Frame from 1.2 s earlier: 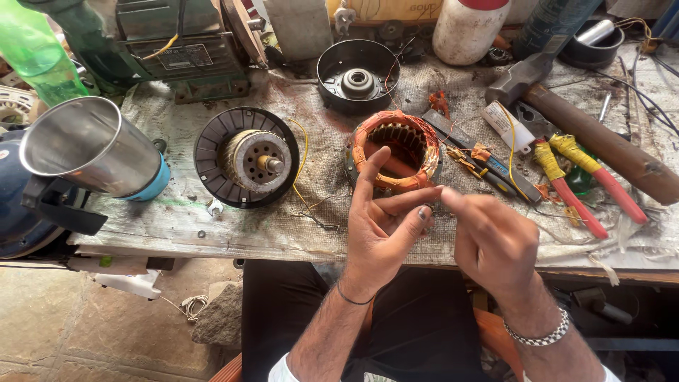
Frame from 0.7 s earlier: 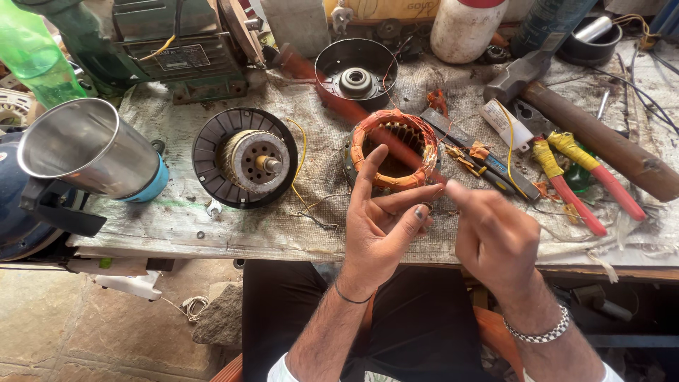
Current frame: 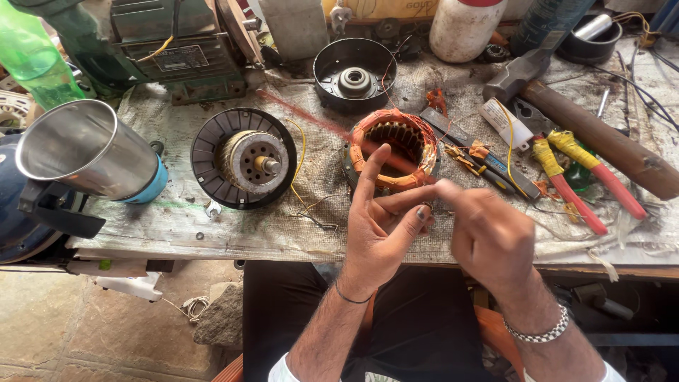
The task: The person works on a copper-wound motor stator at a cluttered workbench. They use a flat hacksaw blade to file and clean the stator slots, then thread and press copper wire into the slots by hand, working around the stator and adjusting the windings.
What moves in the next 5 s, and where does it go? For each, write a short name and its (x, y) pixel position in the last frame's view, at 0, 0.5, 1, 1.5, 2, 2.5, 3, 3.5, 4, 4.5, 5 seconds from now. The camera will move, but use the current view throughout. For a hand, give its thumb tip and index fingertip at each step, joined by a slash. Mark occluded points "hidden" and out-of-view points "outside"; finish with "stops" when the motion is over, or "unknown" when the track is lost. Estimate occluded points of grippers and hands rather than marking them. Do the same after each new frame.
red flat hacksaw blade: (352, 139) (365, 147) (363, 134) (361, 120) (371, 132) (373, 149) (379, 121) (349, 145) (370, 147) (376, 122) (341, 169)
right hand: (465, 200)/(449, 179) (459, 206)/(439, 189) (455, 208)/(440, 194) (459, 203)/(442, 183) (463, 198)/(448, 174) (461, 202)/(446, 181) (469, 198)/(457, 181) (462, 202)/(446, 186) (462, 203)/(446, 185) (466, 198)/(453, 174) (456, 210)/(437, 191)

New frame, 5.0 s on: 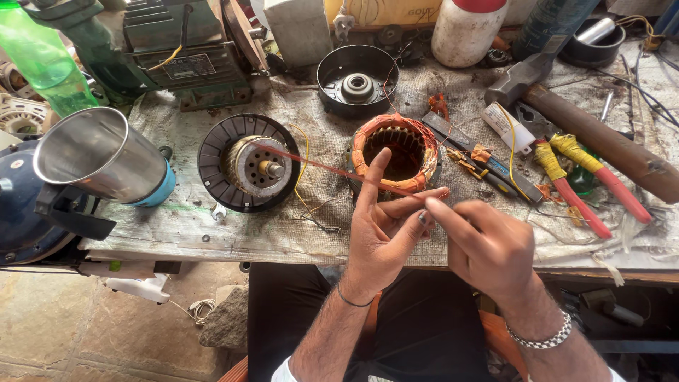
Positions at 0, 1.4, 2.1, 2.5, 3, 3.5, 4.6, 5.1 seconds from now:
red flat hacksaw blade: (345, 173) (347, 150) (344, 149) (377, 113) (344, 170) (377, 124) (348, 155) (341, 157)
right hand: (460, 214)/(440, 195) (461, 208)/(444, 189) (459, 209)/(440, 190) (469, 201)/(454, 179) (460, 210)/(446, 193) (467, 203)/(458, 182) (463, 209)/(445, 189) (462, 207)/(446, 187)

